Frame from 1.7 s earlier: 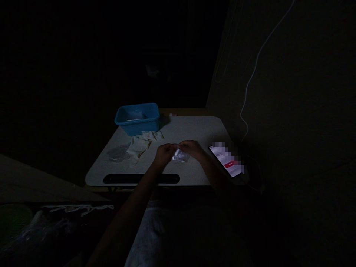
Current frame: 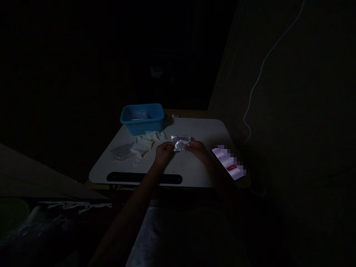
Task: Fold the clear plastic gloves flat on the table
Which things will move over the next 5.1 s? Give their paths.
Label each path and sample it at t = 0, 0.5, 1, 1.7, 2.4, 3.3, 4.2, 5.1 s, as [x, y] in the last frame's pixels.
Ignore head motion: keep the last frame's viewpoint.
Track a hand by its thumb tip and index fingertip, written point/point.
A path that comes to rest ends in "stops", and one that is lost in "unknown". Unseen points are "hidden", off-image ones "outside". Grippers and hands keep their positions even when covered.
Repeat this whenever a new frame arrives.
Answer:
folded clear plastic glove: [181, 143] [180, 142] [156, 115] [141, 117] [141, 118] [139, 115] stops
clear plastic glove: [122, 151] [122, 151] [122, 151] [122, 151] [122, 151] [122, 151] [125, 145] [181, 141]
left hand: [175, 145]/[175, 147] [174, 142]/[174, 145] [147, 116]/[148, 118] [131, 116]/[134, 115] [134, 120]/[138, 117] [127, 111]/[128, 111] [123, 132]/[125, 135] [173, 142]/[176, 136]

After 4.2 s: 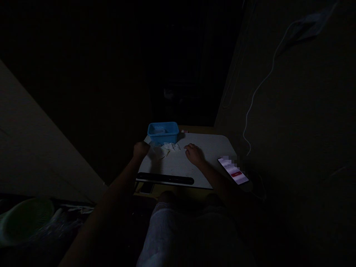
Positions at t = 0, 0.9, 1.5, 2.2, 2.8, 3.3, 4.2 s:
clear plastic glove: [151, 151] [192, 151] [191, 152] [193, 154] [193, 154] [192, 151] [196, 150]
left hand: [150, 142]/[150, 145] [185, 152]/[188, 147] [186, 146]/[184, 150] [188, 148]/[187, 151] [187, 146]/[187, 151] [186, 148]/[188, 150] [183, 149]/[184, 154]
right hand: [187, 151]/[183, 148] [197, 154]/[195, 150] [196, 154]/[195, 148] [199, 148]/[198, 151] [204, 147]/[201, 148] [193, 156]/[192, 150] [212, 147]/[213, 142]

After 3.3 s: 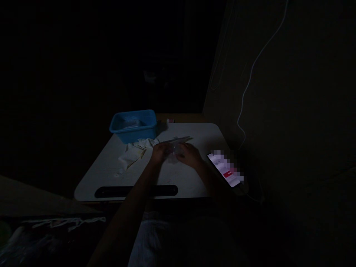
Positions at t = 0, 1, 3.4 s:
left hand: [167, 145]/[170, 146] [164, 146]/[165, 152] unknown
right hand: [177, 154]/[176, 146] [200, 140]/[201, 133] [185, 153]/[181, 148]

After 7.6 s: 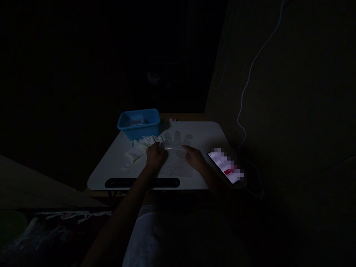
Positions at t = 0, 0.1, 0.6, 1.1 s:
left hand: [164, 151]/[162, 143] [164, 150]/[163, 143] [165, 146]/[163, 146] [164, 143]/[164, 144]

